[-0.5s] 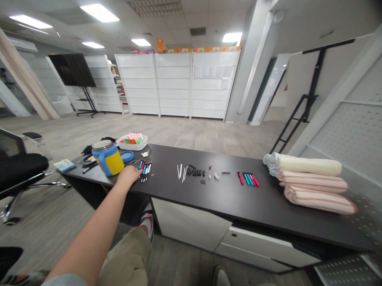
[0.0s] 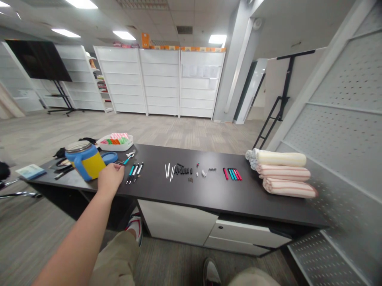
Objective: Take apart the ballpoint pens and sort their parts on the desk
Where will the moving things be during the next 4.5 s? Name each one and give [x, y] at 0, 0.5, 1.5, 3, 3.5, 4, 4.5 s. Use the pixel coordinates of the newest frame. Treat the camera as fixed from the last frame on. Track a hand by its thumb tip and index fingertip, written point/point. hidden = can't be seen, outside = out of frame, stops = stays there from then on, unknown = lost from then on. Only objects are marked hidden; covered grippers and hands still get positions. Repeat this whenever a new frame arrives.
teal ballpoint pen with black grip: [126, 162] [188, 174] [190, 184] [188, 181] [187, 180] stops
small pen end cap: hidden hidden [202, 185] [201, 184] [203, 183] [209, 171] [202, 162]
left hand: [124, 166]/[121, 169] [177, 179]/[176, 176] [180, 180]/[179, 186] [180, 175]/[178, 185] [178, 173]/[176, 185] stops

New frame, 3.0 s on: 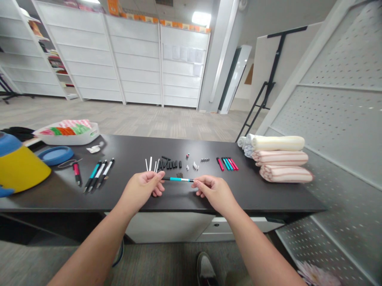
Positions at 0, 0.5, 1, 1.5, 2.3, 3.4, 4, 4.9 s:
small pen end cap: [193, 181] [195, 179] [202, 163] [191, 153] stops
left hand: [165, 172]/[163, 185] [161, 170]/[159, 186] [159, 169]/[160, 182] [159, 172]/[161, 184] [160, 172]/[161, 184] [171, 186]/[170, 184] [170, 180]/[168, 188] [176, 172]/[181, 173]
right hand: [195, 182]/[192, 185] [195, 181]/[195, 181] [202, 165]/[203, 167] [197, 158]/[195, 158] [194, 157]/[190, 155] [195, 178]/[193, 187] [194, 179]/[194, 188] [185, 183]/[183, 186]

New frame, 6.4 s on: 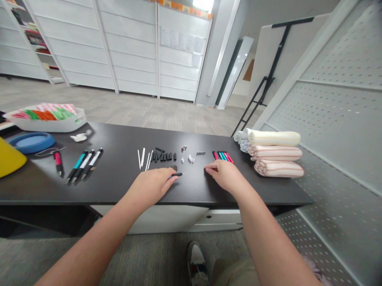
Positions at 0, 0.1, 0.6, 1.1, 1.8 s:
right hand: [206, 170]/[205, 176] [208, 171]/[206, 175] [211, 167]/[209, 170] [208, 165]/[207, 163] [202, 167]/[203, 162]

